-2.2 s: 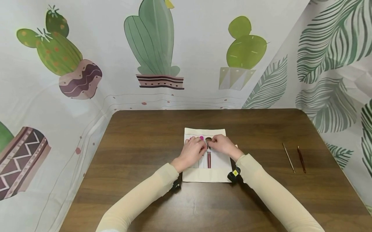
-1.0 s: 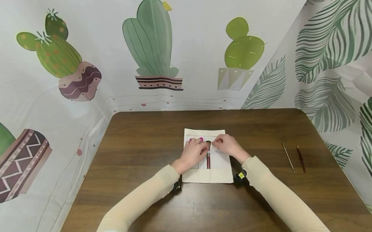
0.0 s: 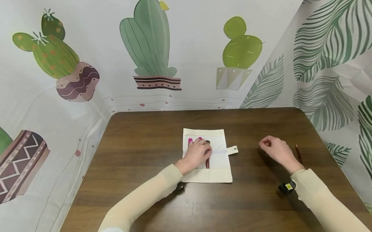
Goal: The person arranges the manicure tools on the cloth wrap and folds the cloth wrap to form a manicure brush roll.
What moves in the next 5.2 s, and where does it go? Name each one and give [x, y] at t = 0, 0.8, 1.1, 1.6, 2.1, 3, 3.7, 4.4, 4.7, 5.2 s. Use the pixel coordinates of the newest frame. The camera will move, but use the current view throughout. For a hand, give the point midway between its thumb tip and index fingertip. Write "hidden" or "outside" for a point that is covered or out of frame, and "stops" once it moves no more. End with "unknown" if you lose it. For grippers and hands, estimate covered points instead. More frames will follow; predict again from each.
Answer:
thin silver cuticle pusher: [287, 157] [287, 157] [288, 157] [286, 156] [285, 157] [262, 149] [242, 143] [230, 137] [224, 136] [215, 135]
right hand: [261, 144] [288, 149] [286, 152] [289, 152] [288, 155] [264, 144] [243, 138] [231, 133] [224, 131] [216, 131]

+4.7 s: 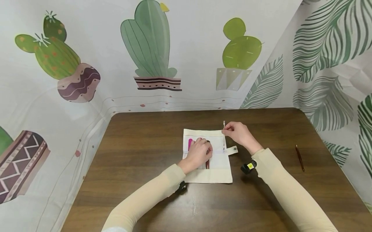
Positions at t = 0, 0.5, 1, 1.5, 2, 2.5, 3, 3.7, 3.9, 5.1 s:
thin silver cuticle pusher: [224, 136] [215, 135] [214, 137] [213, 140] [213, 143] [214, 145] [214, 148] [213, 154] [213, 155] [214, 159]
right hand: [224, 131] [216, 131] [215, 132] [214, 135] [213, 138] [214, 134] [214, 137] [214, 141] [214, 141] [226, 141]

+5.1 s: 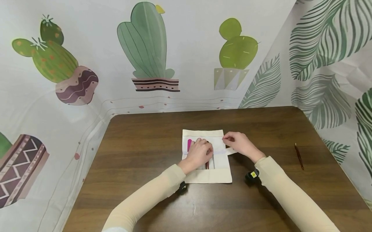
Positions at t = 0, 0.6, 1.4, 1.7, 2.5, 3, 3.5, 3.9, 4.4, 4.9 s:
slim dark red manicure tool: [299, 157] [299, 157] hidden hidden [294, 155] [279, 150] [258, 144] [243, 139] [229, 138] [221, 137]
right hand: [224, 141] [253, 141] [291, 141] [300, 145] [297, 153] [280, 144] [258, 137] [244, 133] [230, 131] [222, 130]

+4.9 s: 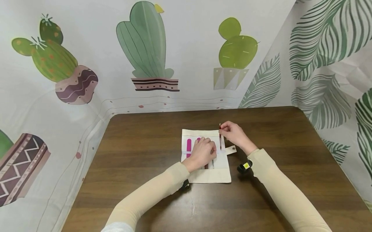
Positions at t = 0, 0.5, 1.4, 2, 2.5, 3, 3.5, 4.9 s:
slim dark red manicure tool: [220, 137] [216, 140] [217, 145] [217, 149] [217, 153] stops
fluffy brush with red handle: [207, 166] [207, 166] [207, 166] [207, 166] [207, 166] [207, 166] [207, 166] [205, 154]
left hand: [215, 153] [215, 153] [215, 153] [215, 152] [215, 152] [215, 152] [213, 150] [194, 133]
right hand: [221, 130] [218, 133] [218, 136] [218, 139] [218, 143] [219, 143] [224, 141] [217, 177]

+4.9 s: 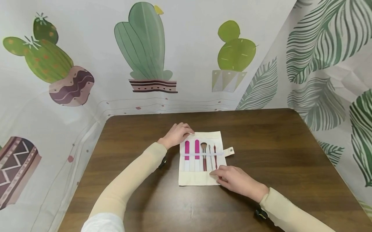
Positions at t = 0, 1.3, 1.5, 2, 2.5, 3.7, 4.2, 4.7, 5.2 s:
thin silver cuticle pusher: [210, 157] [213, 153] [213, 152] [212, 148] [211, 148] [206, 150] stops
slim dark red manicure tool: [215, 157] [216, 150] [215, 148] [213, 143] [210, 143] [205, 145] stops
left hand: [192, 135] [184, 144] [183, 147] [182, 153] [188, 145] [181, 151] [183, 167] [183, 180] [182, 173]
right hand: [215, 179] [229, 172] [230, 169] [233, 160] [232, 158] [233, 175] [233, 178] [233, 177] [233, 172]

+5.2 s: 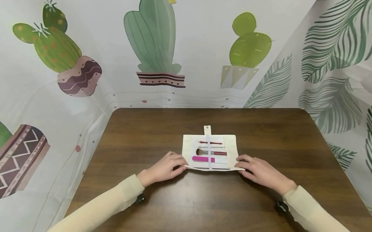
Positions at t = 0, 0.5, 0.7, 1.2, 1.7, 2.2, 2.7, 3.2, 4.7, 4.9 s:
left hand: [187, 169] [188, 155] [189, 153] [195, 157] [195, 154] [192, 154] [190, 153] [189, 144] [195, 147] [195, 147]
right hand: [239, 171] [239, 160] [238, 156] [237, 152] [232, 155] [235, 157] [236, 156] [233, 147] [211, 133] [210, 133]

